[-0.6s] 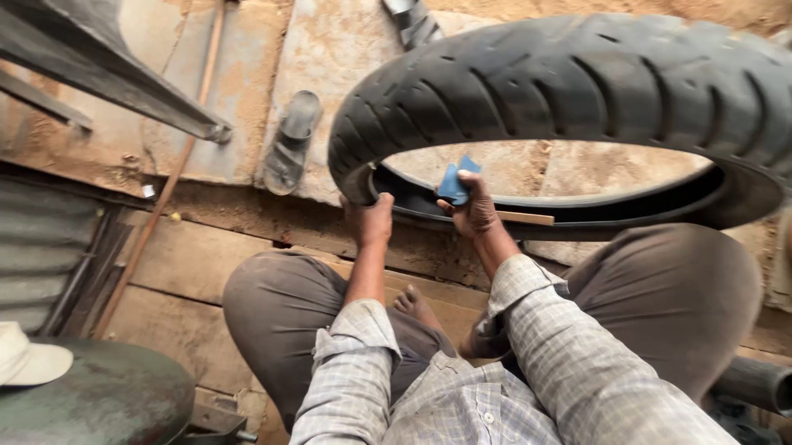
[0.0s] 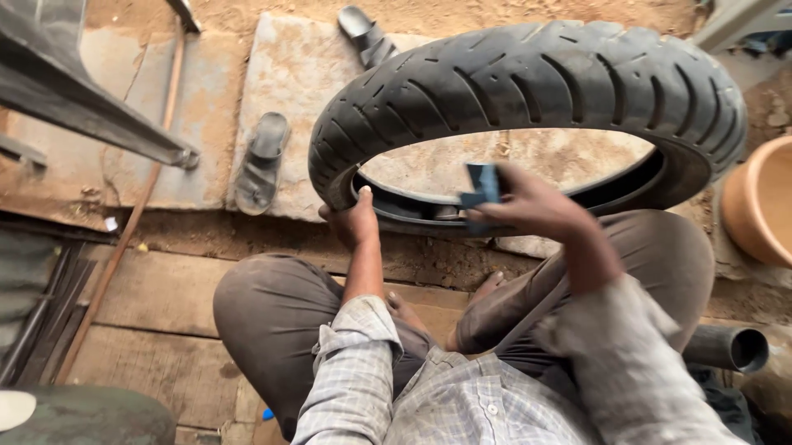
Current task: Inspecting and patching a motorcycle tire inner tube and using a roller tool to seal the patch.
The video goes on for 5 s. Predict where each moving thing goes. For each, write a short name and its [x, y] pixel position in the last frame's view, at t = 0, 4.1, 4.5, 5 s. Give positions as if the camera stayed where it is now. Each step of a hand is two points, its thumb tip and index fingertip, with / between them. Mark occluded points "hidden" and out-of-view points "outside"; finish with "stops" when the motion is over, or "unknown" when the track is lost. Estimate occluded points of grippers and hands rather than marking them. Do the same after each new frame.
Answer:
black motorcycle tire: [526, 84] [663, 31] [660, 46] [638, 34]
blue tire patch: [481, 192] [527, 382] hidden hidden
left hand: [366, 188]/[333, 202] [620, 57]/[599, 6] [707, 93]/[737, 7] [686, 65]/outside
right hand: [471, 215]/[480, 182] outside outside [754, 223]/[733, 219]

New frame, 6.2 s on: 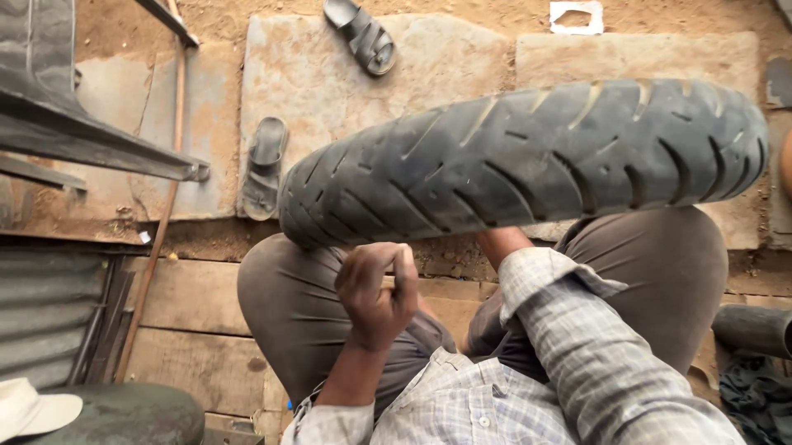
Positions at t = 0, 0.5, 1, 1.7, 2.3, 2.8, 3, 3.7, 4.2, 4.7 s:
black motorcycle tire: [520, 161] [517, 167] [518, 114] [509, 119] [503, 101] [440, 211] [449, 215] [465, 203] [465, 201] [457, 203]
rusty metal bolt: [427, 189] [399, 199] [379, 207] [372, 210] [405, 209] hidden hidden hidden hidden hidden
metal tin with hinged lid: outside outside outside outside outside outside outside [706, 434] stops
left hand: [398, 252]/[397, 250] [370, 247]/[355, 235] [353, 198]/[319, 224] [352, 222]/[330, 211] [359, 201]/[329, 207] [515, 209]/[504, 216] [538, 225]/[522, 231] [500, 239]/[477, 242] [495, 246]/[466, 248] [484, 247]/[451, 251]
right hand: [436, 192]/[431, 184] [395, 197]/[392, 192] [372, 209]/[377, 213] [364, 204]/[370, 213] [409, 220]/[417, 215] [767, 438]/[763, 428] outside outside/[723, 439] [686, 430]/[685, 428] [658, 436]/[662, 429]

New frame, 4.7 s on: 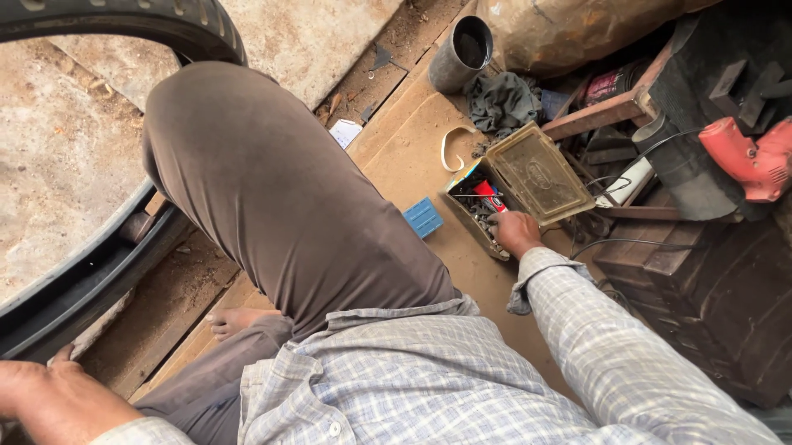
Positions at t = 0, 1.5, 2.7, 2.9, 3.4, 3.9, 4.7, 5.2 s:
black motorcycle tire: [93, 284] [69, 115] [120, 144] [44, 132] outside outside outside outside
small silver wrench: hidden [105, 308] [133, 318] [137, 319] [136, 298] [82, 301] [165, 309] [164, 315]
left hand: [195, 270]/[190, 292] [31, 351]/[36, 381] [65, 342]/[29, 357] [27, 368]/[11, 399] [15, 382]/[11, 426] [1, 375]/[32, 412] [73, 359]/[83, 382] [76, 357]/[105, 379]
right hand: [491, 227]/[491, 217] [81, 315]/[112, 318] [64, 316]/[79, 309] [81, 313]/[95, 305] [63, 306]/[89, 300] [62, 310]/[75, 314] [135, 316]/[143, 316] [124, 314]/[140, 320]

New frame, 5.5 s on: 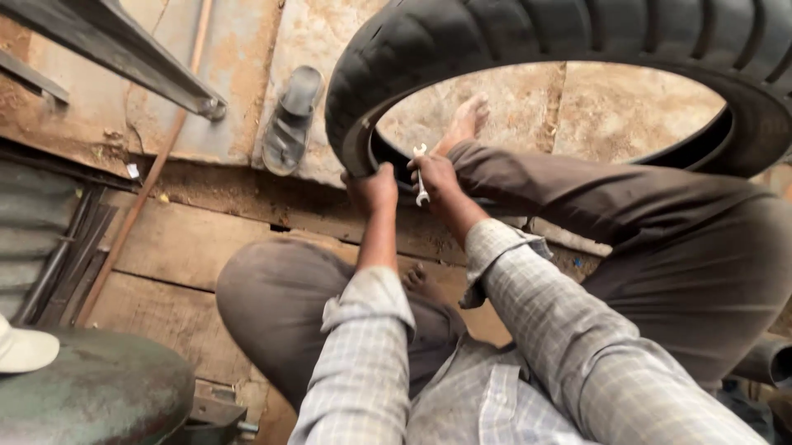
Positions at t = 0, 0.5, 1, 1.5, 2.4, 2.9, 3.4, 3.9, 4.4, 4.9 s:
black motorcycle tire: [563, 37] [546, 50] [405, 35] [339, 81] [335, 64] outside [560, 51] [533, 40] [518, 63] [550, 50]
small silver wrench: [421, 176] [407, 178] [401, 172] [397, 168] [395, 167] [399, 167] [414, 168] [402, 168] stops
left hand: [385, 167]/[356, 173] [385, 169]/[364, 165] [392, 170]/[366, 165] [387, 171]/[371, 171] [385, 169]/[371, 176] [390, 168]/[364, 171] [381, 164]/[356, 164] [376, 152]/[353, 152] [371, 156]/[348, 151] [379, 166]/[365, 168]
right hand: [416, 161]/[410, 167] [396, 158]/[392, 170] [396, 146]/[392, 159] [388, 146]/[389, 159] [383, 151]/[385, 163] [392, 157]/[388, 160] [408, 154]/[405, 161] [390, 150]/[390, 165] [388, 149]/[387, 167] [392, 161]/[395, 159]

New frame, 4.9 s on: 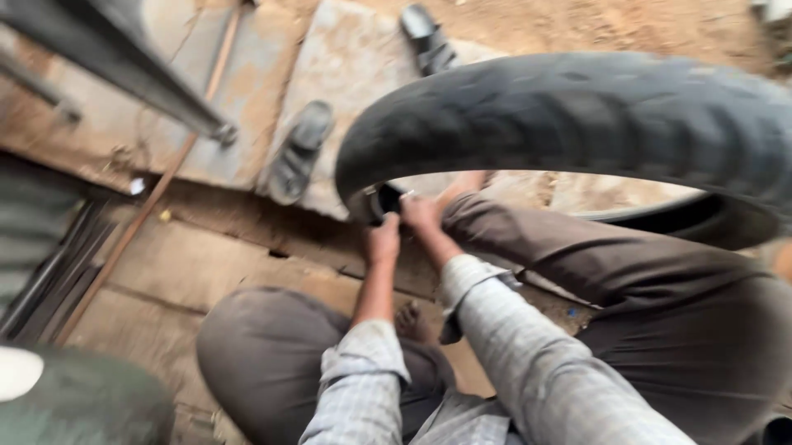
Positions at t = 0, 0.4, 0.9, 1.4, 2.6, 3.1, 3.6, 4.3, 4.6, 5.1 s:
black motorcycle tire: [569, 117] [612, 168] [606, 102] [567, 99] [450, 71] [554, 55] [482, 67] [646, 81] [639, 107] [638, 90]
small silver wrench: [408, 204] [431, 213] [422, 205] [429, 194] [430, 192] [471, 224] stops
wooden-handled loop scraper: [547, 218] [547, 218] [547, 218] [547, 218] [547, 218] [547, 218] [547, 218] [547, 218] [530, 230] [518, 228]
left hand: [392, 210]/[377, 209] [422, 205]/[389, 201] [404, 197]/[374, 201] [413, 207]/[385, 198] [418, 217]/[394, 205] [417, 217]/[390, 209] [422, 200]/[394, 199] [426, 202]/[389, 186] [429, 201]/[391, 188] [431, 207]/[392, 193]
right hand: [403, 200]/[406, 198] [431, 188]/[432, 191] [418, 185]/[419, 198] [423, 176]/[423, 188] [421, 176]/[422, 187] [509, 137]/[505, 129] unknown

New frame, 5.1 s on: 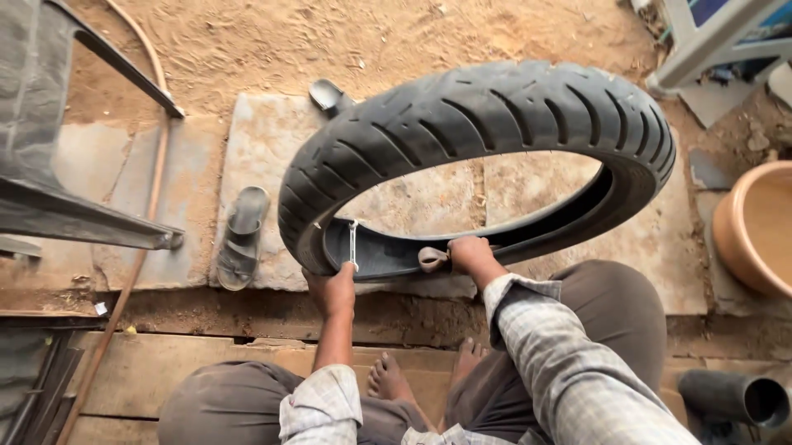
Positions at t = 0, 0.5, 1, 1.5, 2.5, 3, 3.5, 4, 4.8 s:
black motorcycle tire: [483, 117] [509, 138] [533, 204] [529, 152] [462, 137] [454, 137] [433, 134] [437, 129] [451, 131]
wooden-handled loop scraper: [450, 257] [437, 263] [436, 266] [432, 260] [400, 273] [401, 278] [404, 283] [399, 280] [418, 276]
left hand: [348, 262]/[313, 259] [350, 263]/[312, 252] [385, 273]/[304, 207] [417, 246]/[342, 172] [363, 247]/[292, 197] [351, 260]/[283, 218] [334, 274]/[277, 232] [350, 256]/[278, 221] [363, 249]/[285, 213]
right hand: [455, 261]/[452, 252] [429, 276]/[436, 262] [435, 268]/[434, 254] [426, 266]/[430, 258] [395, 277]/[397, 269] [397, 280]/[400, 274] [400, 284]/[404, 280] [394, 285]/[397, 274] [413, 282]/[408, 271]

